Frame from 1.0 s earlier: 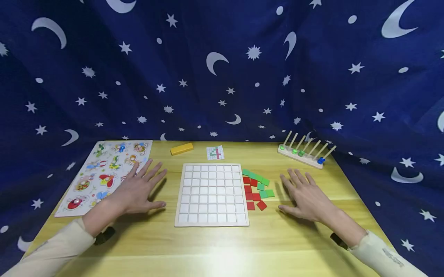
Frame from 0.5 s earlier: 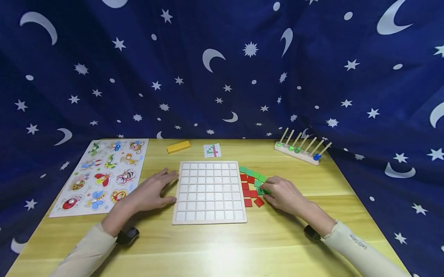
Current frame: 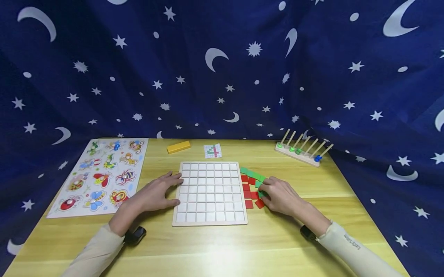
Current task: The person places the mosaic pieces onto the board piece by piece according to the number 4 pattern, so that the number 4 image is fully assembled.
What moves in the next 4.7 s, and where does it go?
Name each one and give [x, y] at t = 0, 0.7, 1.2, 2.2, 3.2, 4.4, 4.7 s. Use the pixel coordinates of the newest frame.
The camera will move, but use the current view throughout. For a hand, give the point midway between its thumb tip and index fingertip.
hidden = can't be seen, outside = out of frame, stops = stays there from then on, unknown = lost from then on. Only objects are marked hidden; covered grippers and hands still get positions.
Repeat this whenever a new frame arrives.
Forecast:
green square mosaic tile: [262, 193] [261, 192] [248, 181] [220, 165] stops
right hand: [266, 196] [265, 194] [252, 183] [223, 167] [223, 166] [265, 187] [267, 190]

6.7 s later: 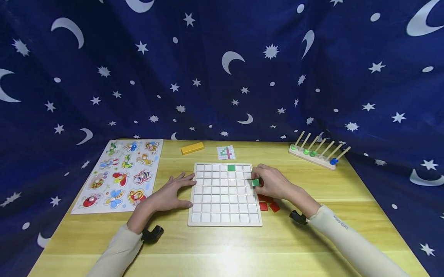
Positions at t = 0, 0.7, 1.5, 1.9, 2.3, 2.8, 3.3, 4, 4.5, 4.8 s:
green square mosaic tile: [255, 182] [240, 179] [223, 174] stops
light green square mosaic tile: hidden hidden [279, 183] [279, 183] [279, 183] hidden hidden [278, 182] [277, 178] [265, 175]
right hand: [260, 186] [244, 182] [226, 177] [227, 177] [228, 175] [251, 173] [273, 179] [283, 185] [282, 180] [270, 178]

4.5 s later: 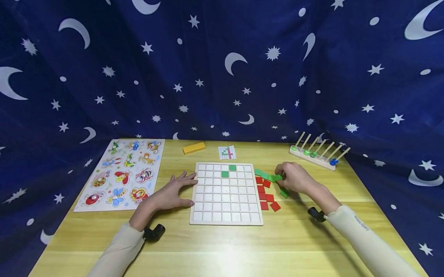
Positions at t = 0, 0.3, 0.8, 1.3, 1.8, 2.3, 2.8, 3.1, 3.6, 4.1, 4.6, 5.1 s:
light green square mosaic tile: [278, 178] [266, 174] [245, 177] [231, 180] [219, 180] stops
light green square mosaic tile: [284, 194] [284, 194] [284, 194] [284, 194] [284, 194] [284, 194] hidden hidden hidden [286, 191] [270, 186] [250, 184]
right hand: [283, 180] [271, 177] [248, 180] [234, 183] [225, 185] [220, 187] [237, 182] [259, 182] [284, 189] [292, 195] [276, 190] [256, 187]

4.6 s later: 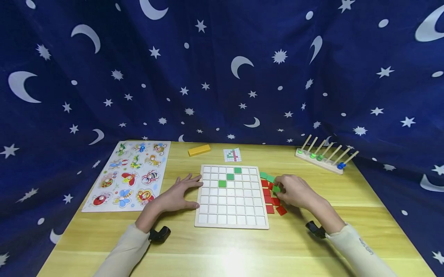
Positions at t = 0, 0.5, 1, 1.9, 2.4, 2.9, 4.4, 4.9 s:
light green square mosaic tile: [276, 189] [255, 187] [241, 188] [214, 190] stops
right hand: [282, 193] [261, 190] [246, 191] [221, 194] [220, 195] [222, 190] [276, 180] [278, 179]

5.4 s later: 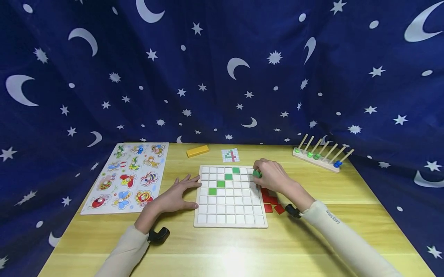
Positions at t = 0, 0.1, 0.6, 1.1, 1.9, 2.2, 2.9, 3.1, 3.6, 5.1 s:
green square mosaic tile: [257, 174] [252, 177] [231, 188] [215, 197] [212, 200] stops
light green square mosaic tile: [276, 181] [276, 181] [276, 181] [276, 181] [276, 181] [276, 181] [276, 181] [276, 181] [276, 181] [249, 186]
right hand: [260, 175] [255, 177] [234, 191] [218, 202] [218, 203] [232, 194] [260, 188] [267, 186] [284, 183] [254, 189]

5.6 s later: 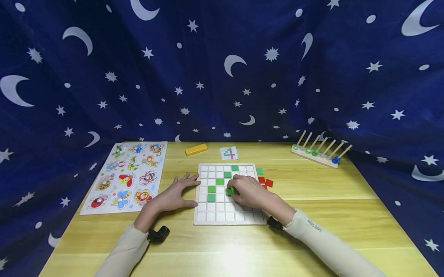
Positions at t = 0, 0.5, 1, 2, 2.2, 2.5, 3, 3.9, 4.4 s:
light green square mosaic tile: [230, 192] [221, 197] stops
green square mosaic tile: [259, 171] [259, 171] [259, 171] [260, 170] [259, 170] [260, 170] [261, 169] [237, 191] [229, 197]
right hand: [235, 194] [227, 200] [225, 202] [262, 172] [263, 171] [265, 172] [265, 172] [240, 195] [234, 201]

